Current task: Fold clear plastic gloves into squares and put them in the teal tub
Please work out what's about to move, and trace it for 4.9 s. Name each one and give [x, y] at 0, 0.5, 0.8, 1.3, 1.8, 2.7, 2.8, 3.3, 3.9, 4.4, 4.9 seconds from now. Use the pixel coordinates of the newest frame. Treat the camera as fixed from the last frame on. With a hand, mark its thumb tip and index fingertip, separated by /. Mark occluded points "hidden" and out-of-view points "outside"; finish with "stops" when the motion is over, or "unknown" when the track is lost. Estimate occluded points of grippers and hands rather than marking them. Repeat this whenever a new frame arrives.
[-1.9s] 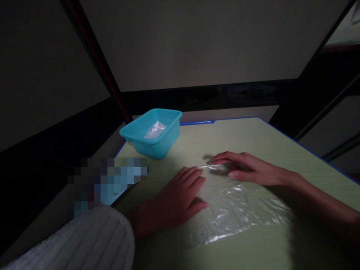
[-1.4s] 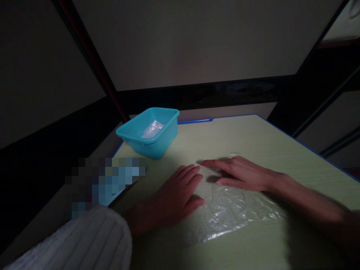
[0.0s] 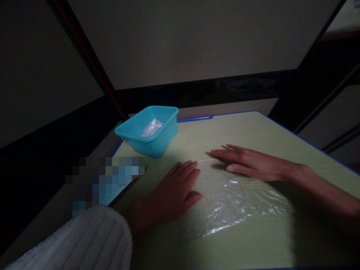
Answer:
clear plastic glove: [228, 195] [227, 192] [222, 190] [222, 190] [209, 183] [210, 179] [208, 177] [215, 182] [223, 187] [223, 191] [223, 192]
left hand: [200, 196]/[202, 174] [204, 197]/[208, 188] [207, 201]/[208, 195] [216, 216]/[215, 204] [196, 187]/[198, 185] [211, 209]/[212, 191] [212, 215]/[217, 201] [228, 266]/[237, 234] [230, 265]/[241, 240] [197, 184]/[196, 154] [199, 185]/[196, 155]
right hand: [225, 171]/[208, 155] [232, 156]/[220, 158] [227, 156]/[213, 150] [224, 161]/[208, 149] [240, 150]/[223, 145] [232, 152]/[218, 140] [234, 150]/[220, 140] [236, 151]/[224, 146] [234, 152]/[223, 142] [225, 185]/[218, 145] [227, 194]/[218, 153]

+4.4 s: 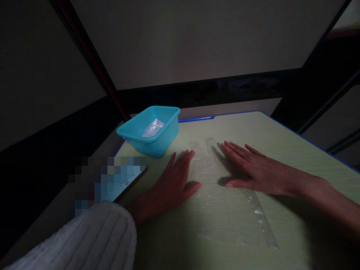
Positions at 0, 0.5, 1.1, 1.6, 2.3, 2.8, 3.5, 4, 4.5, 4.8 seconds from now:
left hand: [198, 184]/[197, 155] [200, 185]/[197, 155] [201, 185]/[195, 154] [201, 186]/[195, 152] outside/[242, 217] outside/[249, 237] outside/[246, 243] outside/[249, 245] outside/[249, 252] outside/[248, 250]
right hand: [226, 185]/[219, 145] [229, 195]/[219, 153] [226, 196]/[222, 152] [231, 194]/[221, 151] [227, 176]/[223, 148] [227, 177]/[220, 149] [230, 168]/[223, 142] [219, 157]/[208, 145] [218, 154]/[209, 147] [218, 153]/[209, 143]

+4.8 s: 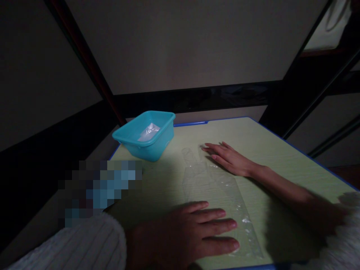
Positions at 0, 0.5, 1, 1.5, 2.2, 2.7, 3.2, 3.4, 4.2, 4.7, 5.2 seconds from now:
clear plastic glove: [215, 193] [217, 196] [216, 197] [217, 200] [217, 198] [221, 198] [221, 196] [218, 201] [213, 193] [215, 196] [212, 195]
left hand: outside/[238, 247] outside/[240, 261] outside/[242, 261] [192, 188]/[194, 167] [199, 225]/[207, 184] [207, 262]/[221, 213] outside/[222, 222] [204, 228]/[209, 187] [199, 215]/[204, 187] [202, 219]/[210, 192] [192, 184]/[202, 186]
right hand: [211, 157]/[202, 147] [211, 155]/[203, 144] [209, 156]/[201, 144] [212, 151]/[207, 140] [219, 158]/[208, 155] [214, 159]/[204, 155] [210, 163]/[199, 154] [215, 162]/[209, 162] [238, 262]/[236, 256] unknown

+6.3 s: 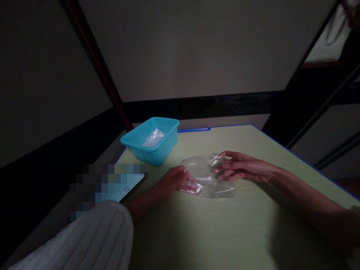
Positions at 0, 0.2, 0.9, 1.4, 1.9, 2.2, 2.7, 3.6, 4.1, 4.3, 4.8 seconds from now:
left hand: [195, 173]/[187, 179] [194, 171]/[187, 178] [187, 182]/[180, 165] [186, 183]/[180, 166] [184, 190]/[179, 167] [181, 188]/[187, 169] [203, 225]/[204, 187] [189, 199]/[195, 190] [190, 200]/[193, 194] [190, 199]/[192, 192] [184, 181]/[187, 184]
right hand: [221, 165]/[218, 160] [221, 172]/[218, 157] [221, 166]/[222, 154] [226, 188]/[220, 166] [229, 188]/[219, 165] [226, 176]/[218, 166] [209, 208]/[201, 177] [238, 200]/[238, 202] [232, 197]/[227, 201] [233, 192]/[231, 198] [237, 173]/[239, 180]

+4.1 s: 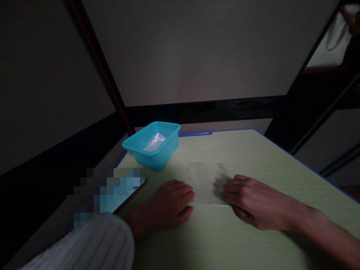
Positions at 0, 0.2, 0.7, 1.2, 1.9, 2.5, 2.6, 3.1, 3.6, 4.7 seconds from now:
clear plastic glove: [206, 184] [206, 183] [211, 185] [221, 223] [208, 207] [209, 206] [209, 206] [209, 204] [207, 198] [202, 194]
left hand: [191, 207]/[194, 200] [190, 205]/[192, 199] [185, 187]/[187, 190] [188, 191]/[181, 196] [178, 180]/[179, 179] [180, 181]/[184, 179] [180, 181]/[183, 179] [178, 178]/[183, 174] [179, 184]/[185, 171] [189, 196]/[195, 174]
right hand: [234, 205]/[229, 209] [235, 200]/[232, 205] [238, 181]/[241, 187] [244, 182]/[246, 185] [224, 169]/[224, 171] [220, 183]/[209, 179] [221, 182]/[210, 177] [223, 178]/[213, 175] [227, 176]/[215, 167] [229, 205]/[227, 215]

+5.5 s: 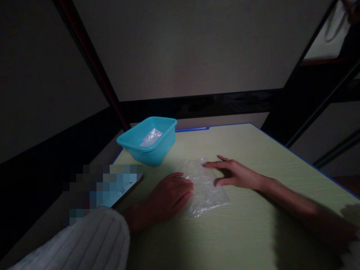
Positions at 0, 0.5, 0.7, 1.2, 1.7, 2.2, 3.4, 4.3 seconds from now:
clear plastic glove: [201, 187] [201, 187] [202, 187] [201, 186] [201, 186] [201, 186] [198, 178] [196, 177]
left hand: [190, 192]/[195, 194] [190, 191]/[196, 192] [190, 191]/[196, 192] [182, 177]/[187, 183] [182, 179]/[186, 185] [181, 179]/[186, 184] [179, 172]/[183, 183] [182, 177]/[178, 175]
right hand: [214, 188]/[202, 166] [223, 204]/[202, 161] [230, 211]/[203, 163] [231, 203]/[235, 207] [225, 200]/[235, 209] [225, 198]/[215, 196] [216, 176]/[228, 186] [214, 167]/[213, 161]

